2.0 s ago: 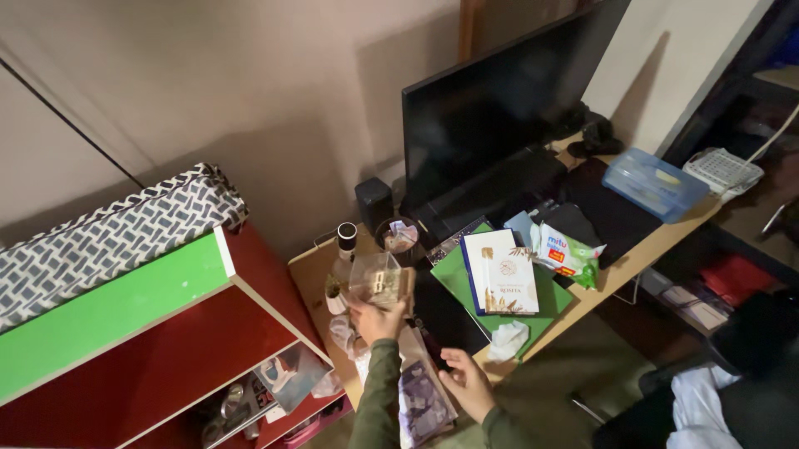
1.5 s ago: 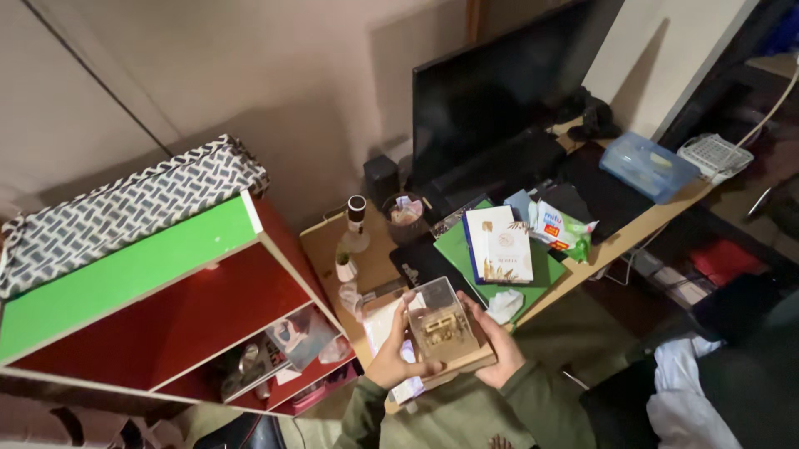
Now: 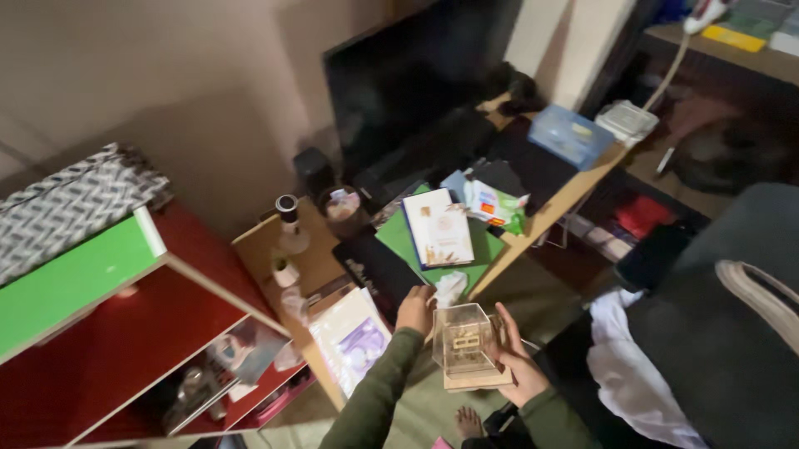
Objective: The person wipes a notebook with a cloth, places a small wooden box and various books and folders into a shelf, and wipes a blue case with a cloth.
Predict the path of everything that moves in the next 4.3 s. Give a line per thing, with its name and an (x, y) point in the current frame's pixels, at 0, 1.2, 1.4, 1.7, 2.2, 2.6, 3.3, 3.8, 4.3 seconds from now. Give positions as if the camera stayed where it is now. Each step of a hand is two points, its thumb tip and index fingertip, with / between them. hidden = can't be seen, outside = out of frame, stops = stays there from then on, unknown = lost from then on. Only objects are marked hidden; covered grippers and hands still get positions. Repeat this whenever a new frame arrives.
small wooden box with clear cover: (468, 348) (432, 344) (407, 341) (400, 344) (370, 357) (373, 357) (396, 360) (374, 357) (380, 345)
white wipe cloth: (448, 288) (408, 321) (360, 301) (352, 320) (349, 356) (355, 371) (361, 330) (322, 340) (323, 345)
left hand: (434, 300)/(435, 291) (420, 383)/(402, 329) (380, 358)/(359, 311) (381, 384)/(354, 337) (321, 351)/(348, 350) (322, 360)/(340, 354) (364, 381)/(358, 346) (291, 318)/(300, 325) (305, 368)/(315, 348)
right hand: (491, 348)/(497, 308) (443, 330)/(437, 306) (416, 338)/(414, 303) (398, 356)/(397, 302) (377, 393)/(396, 324) (377, 389)/(408, 324) (377, 391)/(402, 326) (377, 393)/(399, 327) (378, 374)/(399, 306)

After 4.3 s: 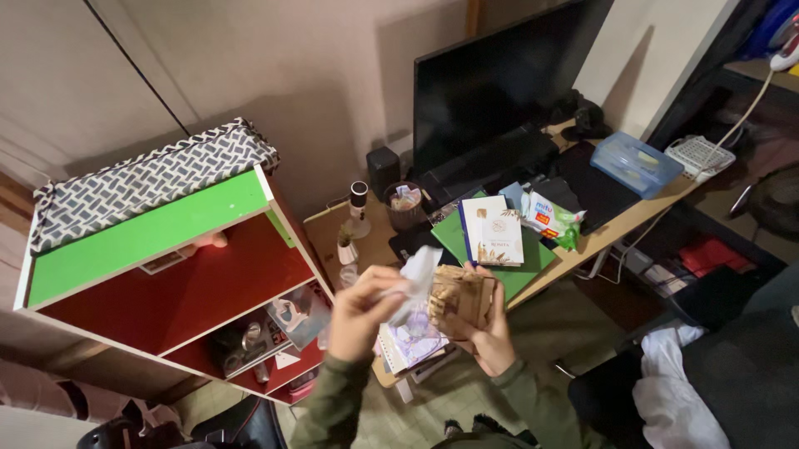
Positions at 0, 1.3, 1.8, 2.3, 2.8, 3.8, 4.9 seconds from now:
small wooden box with clear cover: (454, 299) (467, 281) (475, 297) (515, 302) (514, 302) (324, 369) (277, 386)
white wipe cloth: (416, 282) (430, 280) (432, 260) (443, 310) (462, 305) (459, 295) (459, 295)
left hand: (397, 300)/(405, 288) (449, 329)/(438, 295) (437, 306)/(438, 276) (421, 308)/(431, 312) (469, 294)/(457, 284) (278, 408)/(289, 384) (246, 418)/(256, 398)
right hand: (450, 323)/(475, 270) (492, 285)/(471, 279) (506, 304)/(486, 295) (546, 309)/(530, 299) (545, 310)/(530, 304) (350, 343)/(333, 344) (274, 339)/(266, 357)

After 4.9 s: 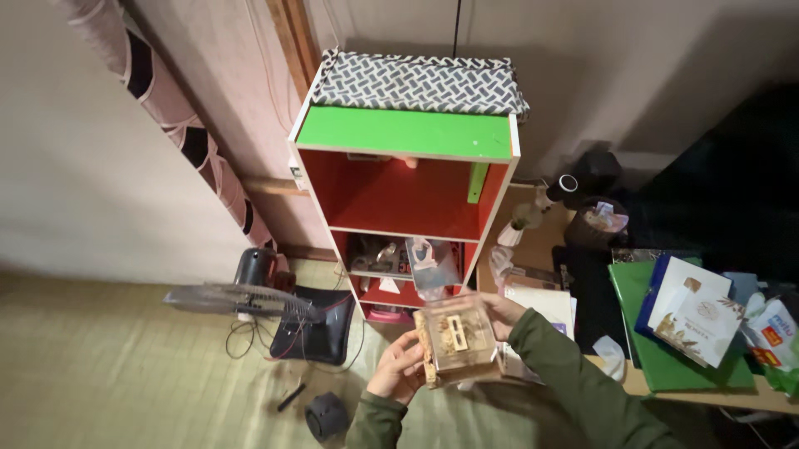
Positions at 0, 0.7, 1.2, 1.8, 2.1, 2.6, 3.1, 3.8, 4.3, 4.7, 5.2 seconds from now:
small wooden box with clear cover: (457, 339) (407, 215) (388, 201) (370, 177) (373, 169) (372, 170) (373, 179) stops
white book with gold leaf pattern: (697, 316) (697, 316) (697, 316) (697, 316) (697, 316) (697, 316) (697, 316) (697, 316) (697, 316) (697, 316) (696, 338)
left hand: (419, 347)/(425, 333) (402, 236)/(371, 226) (379, 233)/(357, 214) (370, 219)/(354, 204) (369, 224)/(350, 208) (365, 225)/(345, 208) (380, 228)/(358, 209) (587, 358)/(587, 346) (684, 393)/(702, 407) (700, 393)/(696, 387) (667, 396)/(663, 389)
right hand: (468, 294)/(446, 302) (407, 247)/(431, 207) (396, 225)/(409, 197) (384, 195)/(389, 181) (385, 191)/(392, 177) (384, 189)/(390, 174) (403, 234)/(410, 215) (632, 378)/(629, 376) (706, 440)/(718, 411) (759, 399)/(777, 396) (764, 369)/(757, 374)

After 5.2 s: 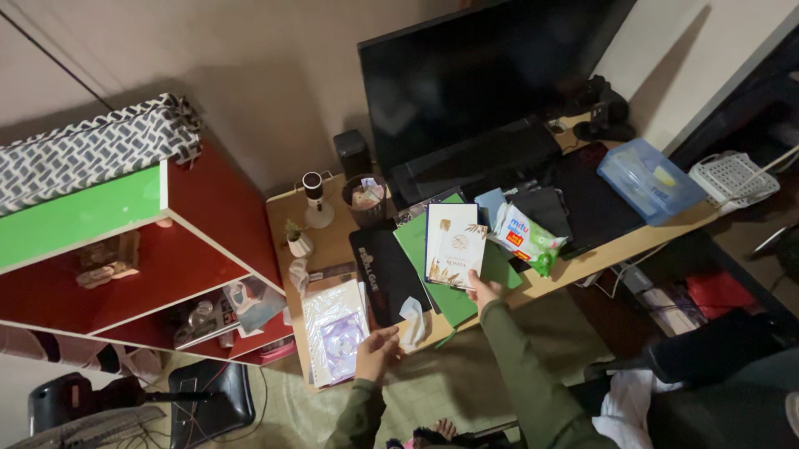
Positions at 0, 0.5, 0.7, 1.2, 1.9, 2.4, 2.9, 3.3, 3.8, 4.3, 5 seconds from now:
white wipe cloth: (413, 321) (413, 321) (413, 321) (413, 321) (393, 313) (367, 314) (340, 314) (357, 328) (434, 343) (385, 320) (454, 388)
white book with gold leaf pattern: (456, 254) (422, 296) (421, 318) (452, 319) (470, 310) (435, 308) (432, 333) (431, 335) (425, 331) (431, 332) (442, 321)
left hand: (394, 338)/(396, 330) (449, 352)/(442, 312) (384, 327)/(375, 322) (391, 341)/(388, 327) (392, 321)/(384, 311) (437, 361)/(436, 319) (312, 319)/(326, 299) (344, 339)/(344, 321) (423, 345)/(424, 336) (362, 336)/(366, 313) (434, 387)/(442, 374)
right hand: (469, 269)/(470, 274) (456, 316)/(448, 307) (448, 336)/(441, 322) (482, 331)/(479, 315) (508, 328)/(474, 308) (476, 319)/(441, 313) (469, 343)/(422, 329) (464, 337)/(415, 333) (455, 341)/(425, 338) (454, 339)/(417, 332) (489, 325)/(430, 324)

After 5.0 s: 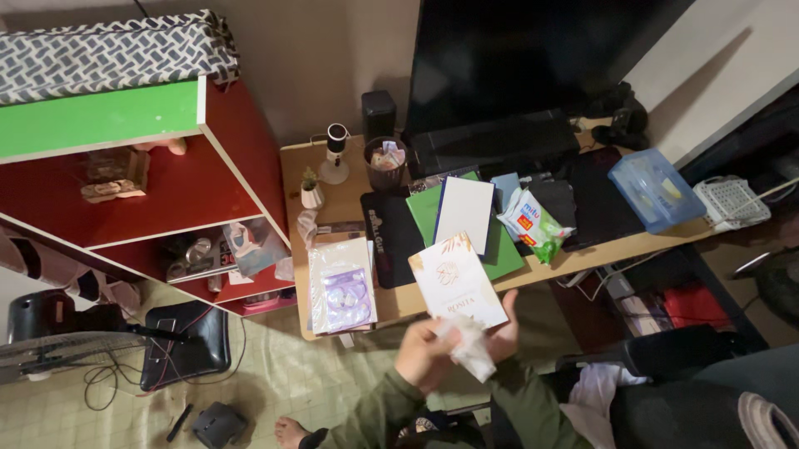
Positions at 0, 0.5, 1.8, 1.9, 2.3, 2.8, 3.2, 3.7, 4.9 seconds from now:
white wipe cloth: (467, 344) (404, 273) (382, 309) (373, 309) (394, 278) (425, 290) (450, 291) hidden (406, 297)
white book with gold leaf pattern: (457, 286) (449, 289) (423, 311) (427, 307) (421, 308) (425, 304) (431, 303) (441, 296) (464, 278)
left hand: (459, 334)/(467, 325) (389, 279)/(398, 262) (382, 315)/(388, 298) (367, 310)/(372, 294) (378, 297)/(392, 274) (432, 321)/(426, 273) (450, 318)/(446, 267) (451, 357)/(470, 332) (396, 298)/(397, 290)
right hand: (516, 288)/(458, 279) (509, 285)/(451, 273) (436, 309)/(419, 290) (441, 302)/(425, 288) (462, 275)/(432, 270) (467, 272)/(451, 260) (493, 275)/(446, 260) (484, 263)/(462, 256) (494, 277)/(469, 267)

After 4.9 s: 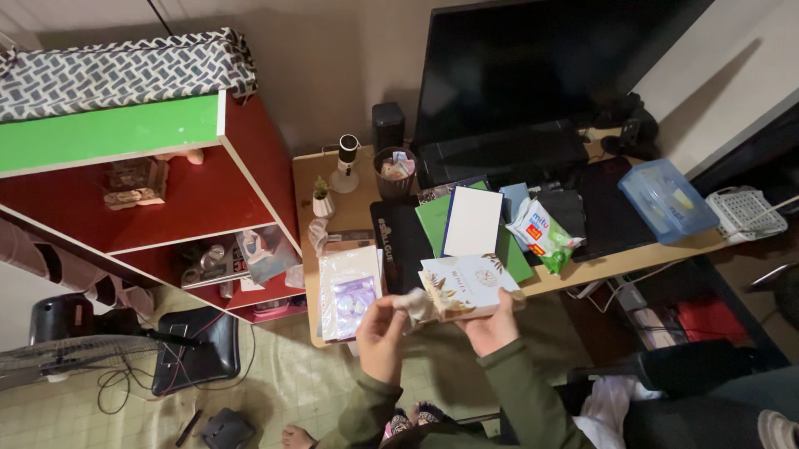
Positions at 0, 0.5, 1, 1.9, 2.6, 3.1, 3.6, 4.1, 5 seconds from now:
white wipe cloth: (413, 306) hidden hidden (335, 256) (319, 227) stops
white book with gold leaf pattern: (472, 287) (440, 291) (439, 286) (415, 319) (357, 300) (225, 285) (101, 270) (111, 247) (255, 193)
left hand: (403, 307)/(404, 299) (436, 346)/(441, 326) (445, 339)/(455, 321) (329, 264)/(327, 256) (308, 240)/(317, 241) (244, 326)/(199, 291) (116, 311)/(93, 282) (126, 270)/(96, 253) (246, 184)/(230, 170)
right hand: (502, 287)/(477, 276) (465, 300)/(443, 298) (462, 301)/(444, 300) (441, 314)/(446, 283) (383, 289)/(392, 268) (235, 305)/(250, 279) (93, 315)/(114, 280) (114, 290)/(124, 260) (260, 205)/(259, 204)

